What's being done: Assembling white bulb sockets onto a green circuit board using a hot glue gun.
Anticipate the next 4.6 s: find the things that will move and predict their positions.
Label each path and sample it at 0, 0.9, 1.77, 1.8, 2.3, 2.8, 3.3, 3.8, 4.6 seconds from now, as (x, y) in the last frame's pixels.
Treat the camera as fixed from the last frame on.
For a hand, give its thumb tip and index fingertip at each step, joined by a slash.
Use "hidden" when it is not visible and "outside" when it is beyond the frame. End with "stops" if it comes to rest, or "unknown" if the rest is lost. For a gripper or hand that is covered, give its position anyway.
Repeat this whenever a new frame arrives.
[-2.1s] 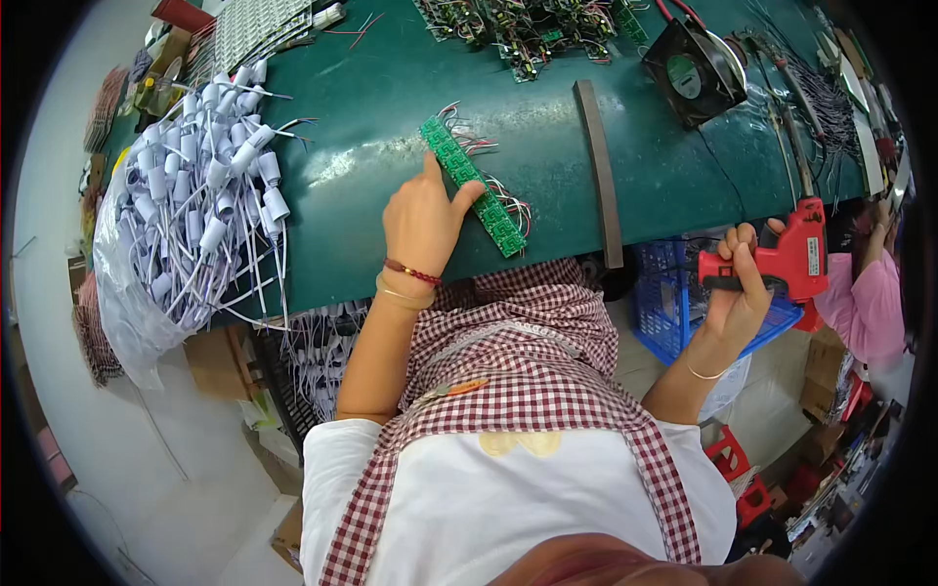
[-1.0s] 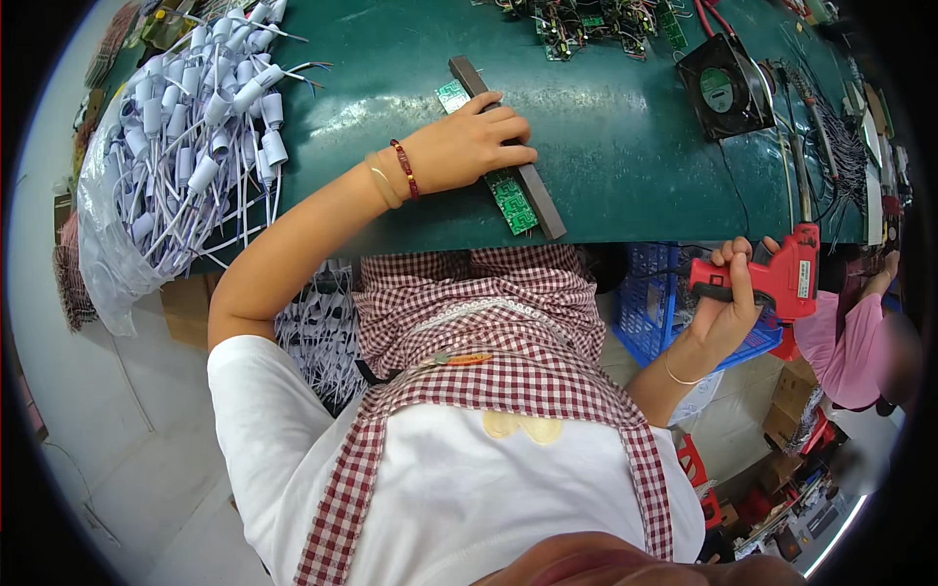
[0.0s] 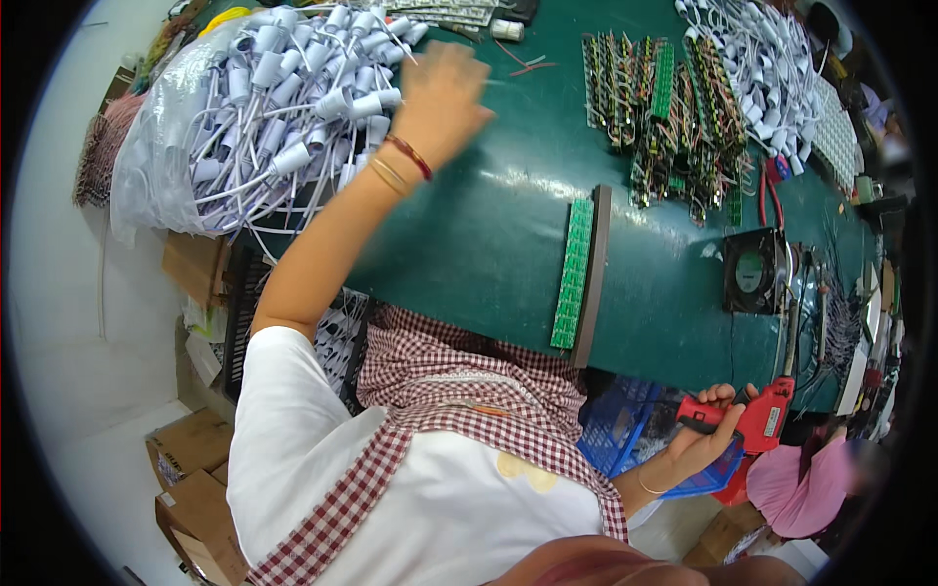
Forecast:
red soldering gun: (759, 416) (759, 372) (765, 365) (768, 368) (765, 370) (756, 371) (734, 344) (662, 332) (652, 334)
white bulb socket with wire: hidden (527, 139) (524, 147) (526, 145) (502, 62) (440, 244) (522, 294) (577, 339) (575, 336)
left hand: (485, 113)/(483, 67) (435, 242)/(437, 221) (521, 162)/(529, 149) (525, 156)/(535, 143) (497, 44)/(526, 50) (427, 208)/(456, 222) (536, 289)/(531, 286) (594, 338)/(586, 329) (599, 338)/(590, 324)
right hand: (741, 405)/(751, 385) (737, 366)/(744, 347) (741, 367)/(747, 341) (742, 367)/(747, 340) (741, 362)/(749, 342) (732, 367)/(737, 347) (696, 352)/(705, 323) (599, 347)/(635, 310) (603, 335)/(609, 332)

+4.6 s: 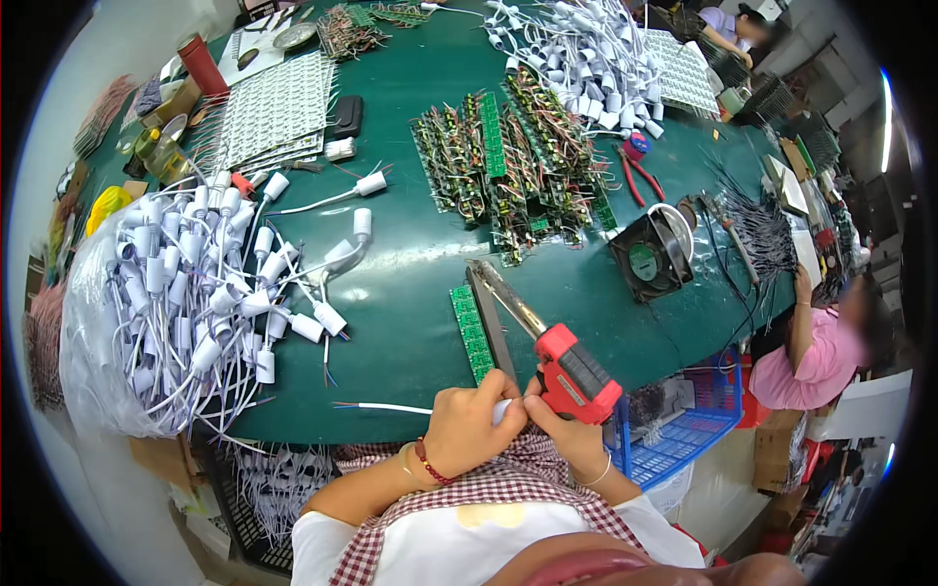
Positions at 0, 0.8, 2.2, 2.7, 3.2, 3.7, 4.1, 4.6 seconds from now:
red soldering gun: (572, 375) (566, 381) (567, 341) (566, 346) (567, 349) (568, 349) (585, 348) (591, 349)
white bulb socket with wire: (501, 410) (500, 421) (439, 295) stops
left hand: (525, 400)/(512, 393) (515, 413)/(507, 407) (447, 290)/(442, 291) stops
right hand: (528, 396)/(532, 392) (525, 408)/(532, 395) (544, 364)/(547, 351) (543, 370)/(546, 364) (541, 374)/(546, 369) (540, 376)/(546, 367) (553, 374)/(563, 370) (558, 374)/(563, 372)

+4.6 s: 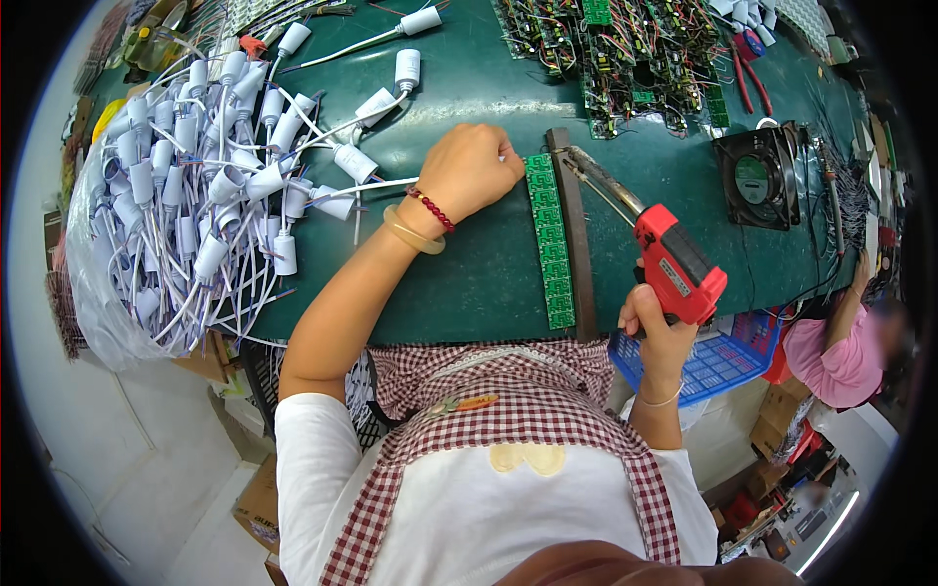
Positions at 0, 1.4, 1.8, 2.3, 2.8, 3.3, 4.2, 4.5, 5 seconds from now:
red soldering gun: (677, 265) (741, 290) (749, 302) (680, 236) (653, 269) (646, 262) (653, 250) (639, 244) (657, 256)
white bulb socket with wire: (503, 161) (527, 128) stops
white bulb socket with wire: (375, 107) hidden (544, 158) (584, 289) (571, 298) (568, 302) (571, 289) (559, 284) (563, 288)
left hand: (508, 158)/(498, 158) (419, 74)/(403, 60) (521, 180)/(532, 132) (579, 308)/(585, 266) (581, 304)/(578, 293) (584, 297)/(578, 286) (585, 289)/(588, 267) (579, 281)/(575, 273) (588, 282)/(582, 274)
right hand: (635, 287)/(640, 285) (706, 301)/(708, 275) (708, 311)/(711, 274) (617, 274)/(626, 252) (592, 297)/(604, 288) (595, 289)/(603, 283) (602, 282)/(623, 254) (591, 278)/(613, 253) (601, 287)/(615, 274)

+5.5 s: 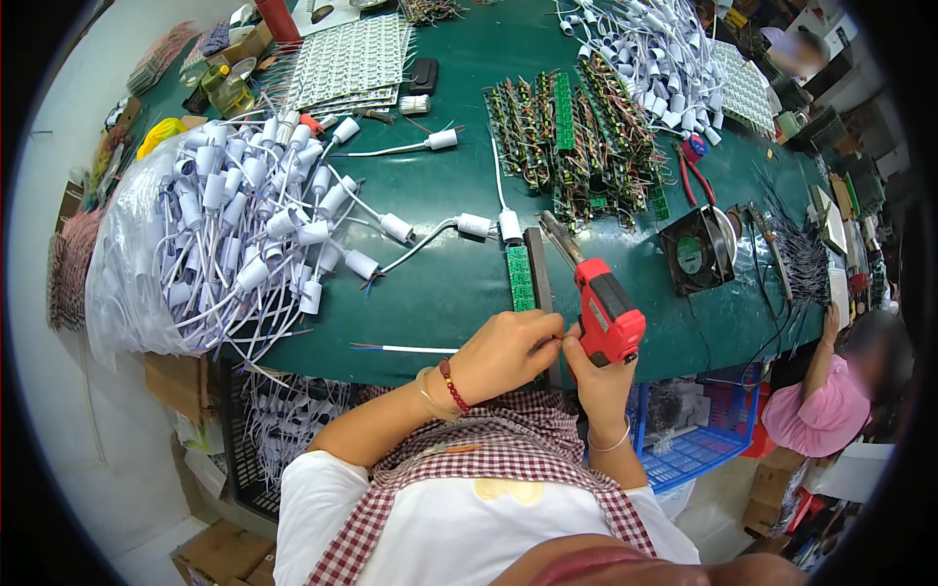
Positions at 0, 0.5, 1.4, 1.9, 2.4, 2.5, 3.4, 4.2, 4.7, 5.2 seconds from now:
red soldering gun: (607, 311) (648, 319) (614, 337) (604, 340) (605, 340) (605, 342) (614, 347) (637, 345) (651, 351) (675, 355)
white bulb socket with wire: (545, 340) (479, 273) (491, 262) (493, 261) (495, 260) (496, 261) (496, 260) (496, 260) (494, 254) (496, 262)
left hand: (559, 345)/(555, 337) (499, 280)/(495, 278) (499, 263)/(497, 261) (498, 264)/(494, 262) (500, 265)/(494, 264) (500, 265)/(494, 264) (503, 264)/(497, 261) (502, 263)/(495, 261) (500, 260)/(491, 262) (487, 264)/(484, 251)
right hand: (567, 339)/(576, 332) (603, 341)/(614, 325) (588, 356)/(592, 343) (577, 361)/(583, 360) (580, 361)/(585, 354) (577, 363)/(582, 357) (581, 368)/(589, 354) (603, 362)/(609, 342) (617, 364)/(622, 345) (642, 364)/(645, 345)

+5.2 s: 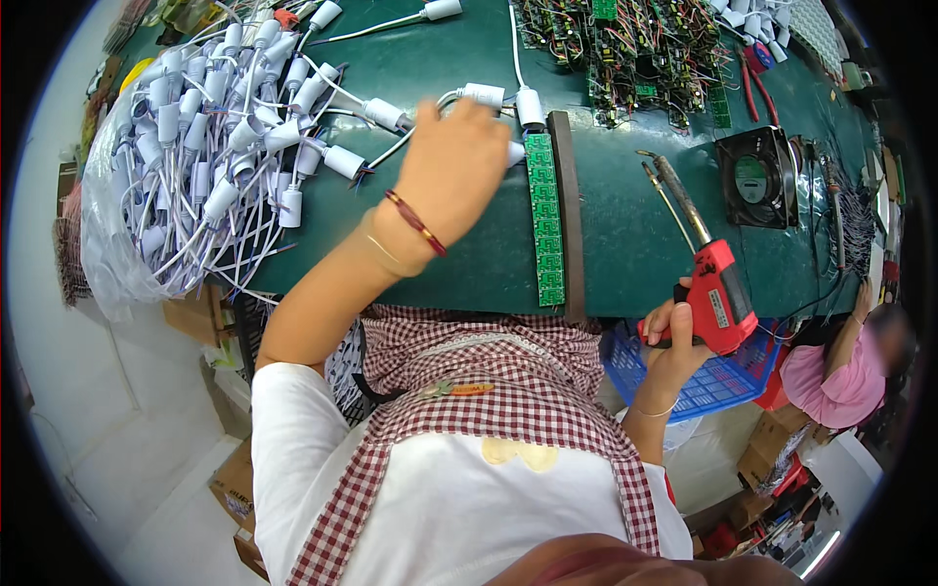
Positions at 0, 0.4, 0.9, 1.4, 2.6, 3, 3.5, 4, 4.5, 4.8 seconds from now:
red soldering gun: (720, 299) (727, 319) (727, 294) (673, 235) (664, 253) (678, 271) (644, 281) stops
white bulb socket with wire: (511, 152) (541, 126) stops
white bulb socket with wire: (484, 95) (501, 112) (527, 139) (565, 261) (555, 266) (492, 166) (502, 167) stops
left hand: (499, 155)/(496, 137) (509, 83)/(526, 44) (538, 138)/(543, 132) (576, 266)/(575, 251) (571, 266)/(571, 259) (512, 169)/(507, 171) stops
right hand: (681, 302)/(686, 277) (690, 317)/(697, 293) (677, 297)/(688, 263) (597, 254)/(607, 246) (591, 272)/(605, 259) (621, 286)/(628, 283) (601, 303)/(616, 287) (592, 307)/(607, 292) stops

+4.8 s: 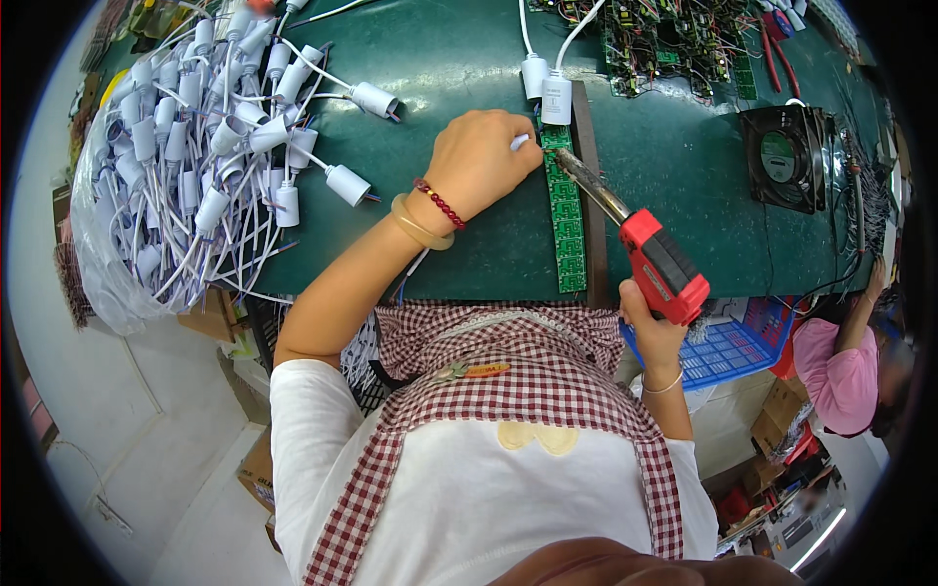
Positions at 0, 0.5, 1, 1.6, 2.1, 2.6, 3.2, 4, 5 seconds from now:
red soldering gun: (663, 267) (684, 273) (688, 273) (697, 277) (737, 284) (787, 324) (788, 324) (786, 329) (663, 288)
white bulb socket with wire: (520, 142) (518, 142) (517, 141) (512, 142) (577, 149) (580, 147) (584, 99) hidden (567, 133)
white bulb socket with wire: (375, 100) (375, 100) (375, 100) (375, 100) (375, 100) (375, 100) (375, 100) (576, 140) (519, 159)
left hand: (528, 147)/(521, 144) (528, 146)/(519, 143) (527, 147)/(518, 144) (520, 147)/(507, 140) (557, 158)/(586, 142) (552, 154)/(580, 112) (598, 100)/(601, 86) (578, 141)/(579, 123) (531, 159)/(523, 158)
right hand: (616, 288)/(630, 271) (641, 286)/(653, 262) (646, 285)/(656, 264) (654, 286)/(664, 260) (694, 283)/(706, 258) (760, 305)/(770, 286) (761, 308)/(771, 286) (754, 314)/(765, 287) (617, 306)/(629, 285)

